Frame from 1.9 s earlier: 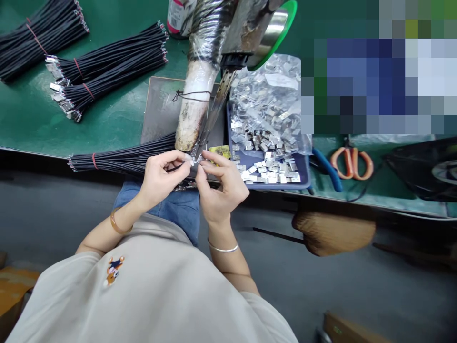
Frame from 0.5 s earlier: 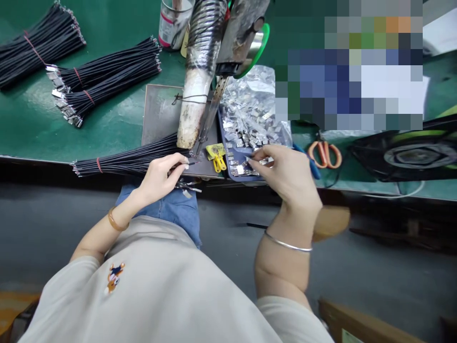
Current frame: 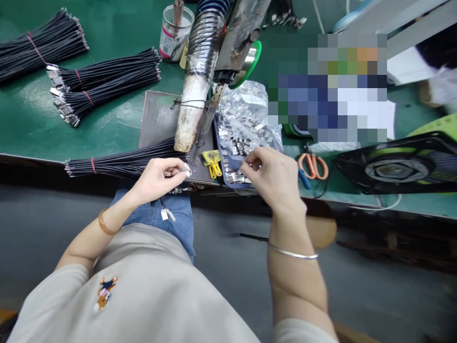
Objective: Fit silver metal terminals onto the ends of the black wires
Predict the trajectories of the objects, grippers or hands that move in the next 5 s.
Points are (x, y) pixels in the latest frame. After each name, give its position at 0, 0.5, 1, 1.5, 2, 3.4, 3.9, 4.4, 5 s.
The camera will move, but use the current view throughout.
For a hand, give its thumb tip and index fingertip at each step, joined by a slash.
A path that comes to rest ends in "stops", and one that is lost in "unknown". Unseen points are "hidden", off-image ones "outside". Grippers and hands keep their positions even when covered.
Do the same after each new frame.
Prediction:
silver metal terminal: (242, 166) (198, 172) (195, 175) (201, 171) (201, 168) (196, 165) (195, 164) (197, 164) (198, 170)
left hand: (189, 175)/(187, 180) (191, 176)/(186, 182) (191, 172)/(188, 175) (195, 180)/(195, 184) (195, 174)/(189, 179) (192, 168)/(194, 171) (193, 167)/(194, 170) (192, 167)/(195, 171) (195, 174)/(194, 182)
right hand: (244, 167)/(248, 169) (201, 178)/(200, 179) (200, 179)/(200, 181) (207, 175)/(209, 178) (208, 178)/(209, 179) (197, 176)/(196, 183) (197, 171)/(198, 174) (197, 169)/(198, 171) (198, 176)/(199, 178)

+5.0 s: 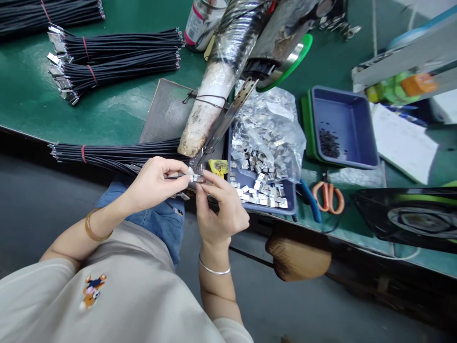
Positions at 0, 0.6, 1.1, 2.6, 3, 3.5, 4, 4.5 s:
bundle of black wires with red band: (121, 156) (121, 156) (121, 156) (121, 156) (121, 156) (121, 156) (121, 156) (128, 162)
silver metal terminal: (198, 177) (199, 171) (199, 183) (197, 173) (197, 167) (197, 172) (202, 193) hidden
left hand: (193, 181)/(190, 190) (193, 174)/(193, 181) (195, 184)/(191, 191) (196, 177)/(189, 181) (198, 171)/(192, 174) (194, 175)/(190, 180) (150, 160)/(147, 146) (155, 139)/(141, 142)
right hand: (197, 184)/(197, 187) (197, 177)/(198, 181) (197, 186)/(197, 190) (198, 182)/(198, 186) (199, 176)/(198, 179) (200, 183)/(200, 190) (208, 189)/(209, 193) (179, 206)/(179, 214)

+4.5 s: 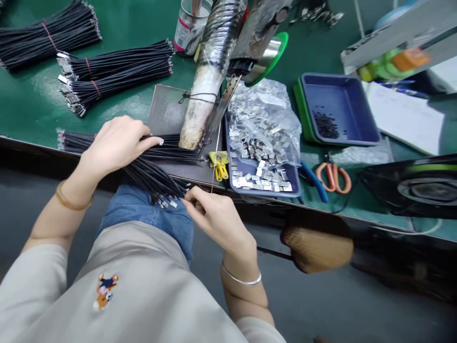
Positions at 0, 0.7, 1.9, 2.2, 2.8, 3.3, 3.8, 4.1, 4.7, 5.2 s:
bundle of black wires with red band: (136, 162) (137, 147) stops
silver metal terminal: hidden hidden (255, 166) (206, 169) (198, 173) (196, 174) (202, 171) (205, 168) (199, 164) (201, 159)
left hand: (158, 139)/(145, 143) (183, 165)/(176, 167) (189, 175)/(192, 179) (191, 172)/(191, 178) (189, 178)/(192, 183) (188, 172)/(190, 176) (190, 172)/(193, 176) (189, 174)/(191, 178) (192, 167)/(195, 170) (195, 163)/(198, 165)
right hand: (186, 198)/(187, 206) (240, 180)/(243, 179) (259, 167)/(263, 175) (213, 179)/(208, 177) (209, 174)/(207, 181) (198, 181)/(196, 177) (208, 177)/(209, 179) (210, 175)/(210, 176) (201, 176)/(202, 178) (202, 171)/(201, 176)

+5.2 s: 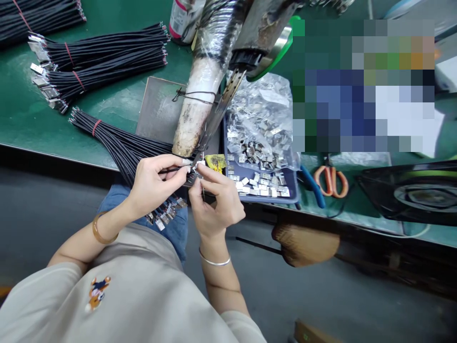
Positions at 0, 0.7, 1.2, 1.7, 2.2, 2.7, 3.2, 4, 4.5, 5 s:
silver metal terminal: (194, 166) (195, 169) (195, 167) (195, 169) (195, 170) (195, 169) (195, 169) (193, 181) (188, 180) (185, 182)
left hand: (187, 171)/(192, 172) (186, 174)/(189, 175) (186, 172)/(191, 173) (185, 174)/(189, 174) (185, 173)/(190, 174) (184, 173)/(191, 176) (184, 173)/(192, 178) (184, 183)/(188, 185) (177, 182)/(180, 188) (179, 183)/(183, 187)

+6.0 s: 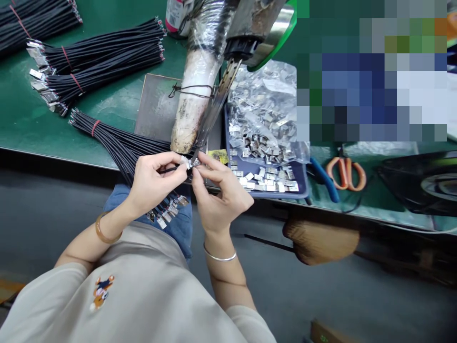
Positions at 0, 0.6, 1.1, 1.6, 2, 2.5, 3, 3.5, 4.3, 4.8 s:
silver metal terminal: hidden hidden hidden hidden (245, 163) (211, 184) (183, 171) stops
left hand: (184, 168)/(187, 171) (180, 175)/(184, 180) (167, 176)/(170, 179) (168, 169)/(166, 172) (176, 183)/(178, 182) (176, 177)/(177, 177) stops
right hand: (194, 170)/(193, 174) (195, 179)/(195, 183) (266, 167)/(271, 170) (250, 153)/(254, 157) (248, 162)/(243, 165) (222, 174)/(226, 183) (186, 176)/(183, 179) (188, 178)/(183, 181) (185, 178)/(181, 182) (185, 175)/(182, 177)

